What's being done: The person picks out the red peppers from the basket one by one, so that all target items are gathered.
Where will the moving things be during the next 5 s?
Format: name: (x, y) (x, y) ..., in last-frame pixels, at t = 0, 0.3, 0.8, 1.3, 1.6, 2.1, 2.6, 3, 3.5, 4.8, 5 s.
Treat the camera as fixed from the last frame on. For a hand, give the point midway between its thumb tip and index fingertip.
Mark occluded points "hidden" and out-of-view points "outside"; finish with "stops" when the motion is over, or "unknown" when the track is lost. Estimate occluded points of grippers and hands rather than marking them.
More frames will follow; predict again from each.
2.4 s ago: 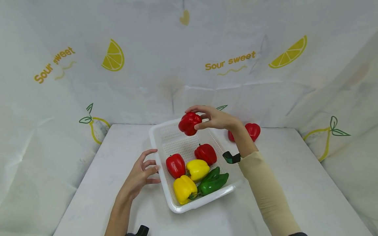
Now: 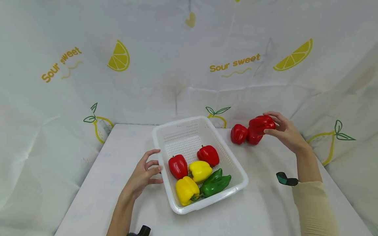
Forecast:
red bell pepper: (262, 125) (268, 125) (274, 127) (276, 131) (275, 134) (273, 137) (272, 137) (272, 137) (272, 138) stops
right hand: (268, 123) (275, 123) (279, 125) (280, 128) (278, 132) (275, 135) (273, 136) (273, 135) (273, 135) (271, 134) (271, 133)

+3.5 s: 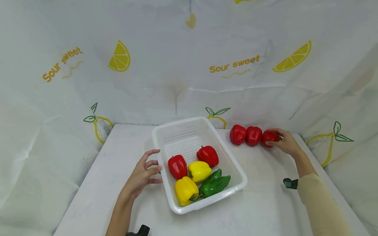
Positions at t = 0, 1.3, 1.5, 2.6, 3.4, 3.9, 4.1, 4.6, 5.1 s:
right hand: (272, 136) (271, 135) (270, 133) (249, 121) (218, 124) (204, 136) (202, 138) (203, 145) (202, 150)

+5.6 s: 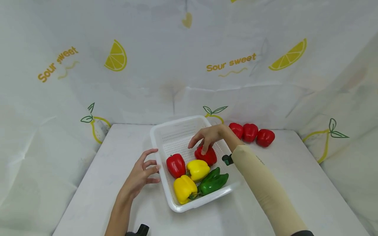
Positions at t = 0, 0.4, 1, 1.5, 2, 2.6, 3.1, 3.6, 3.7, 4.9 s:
red bell pepper: (206, 155) (206, 155) (204, 155) (204, 154) (204, 154) (202, 154) (194, 147) (192, 146) (192, 145) (189, 138)
right hand: (199, 152) (200, 152) (198, 151) (194, 144) (195, 142) (198, 146) (192, 137) (192, 139) (192, 140) (192, 134)

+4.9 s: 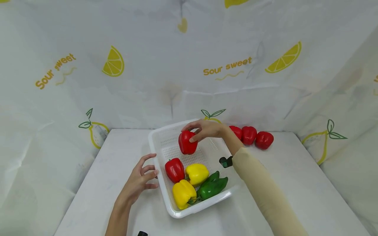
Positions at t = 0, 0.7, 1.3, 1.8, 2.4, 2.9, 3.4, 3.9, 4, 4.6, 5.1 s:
red bell pepper: (188, 142) (211, 127) (228, 128) (240, 136) (239, 149) (237, 154) stops
right hand: (191, 138) (215, 122) (235, 124) (246, 132) (245, 146) (241, 150) (241, 149) (242, 148) (242, 148) (246, 141) (233, 133)

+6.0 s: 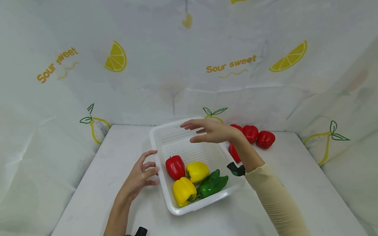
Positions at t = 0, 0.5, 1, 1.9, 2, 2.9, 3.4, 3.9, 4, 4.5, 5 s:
red bell pepper: (175, 167) (175, 167) (175, 167) (175, 167) (175, 167) (175, 163) (178, 155) (183, 148) (184, 147) (196, 138) (212, 134)
right hand: (190, 136) (174, 147) (172, 158) (175, 167) (175, 167) (176, 163) (179, 155) (184, 148) (187, 146) (199, 138) (217, 134)

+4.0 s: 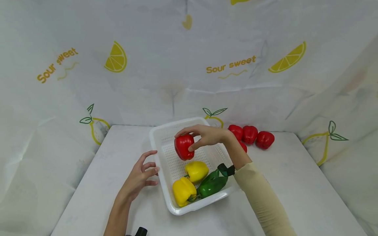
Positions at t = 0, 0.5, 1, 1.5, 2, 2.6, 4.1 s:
red bell pepper: (184, 147) (196, 139) (211, 134) (231, 135) (250, 140) (259, 147) (254, 153)
left hand: (162, 160) (162, 160) (162, 160) (162, 160) (162, 161) (162, 161) (166, 172)
right hand: (187, 146) (199, 138) (217, 134) (237, 135) (256, 138) (264, 146) (258, 151)

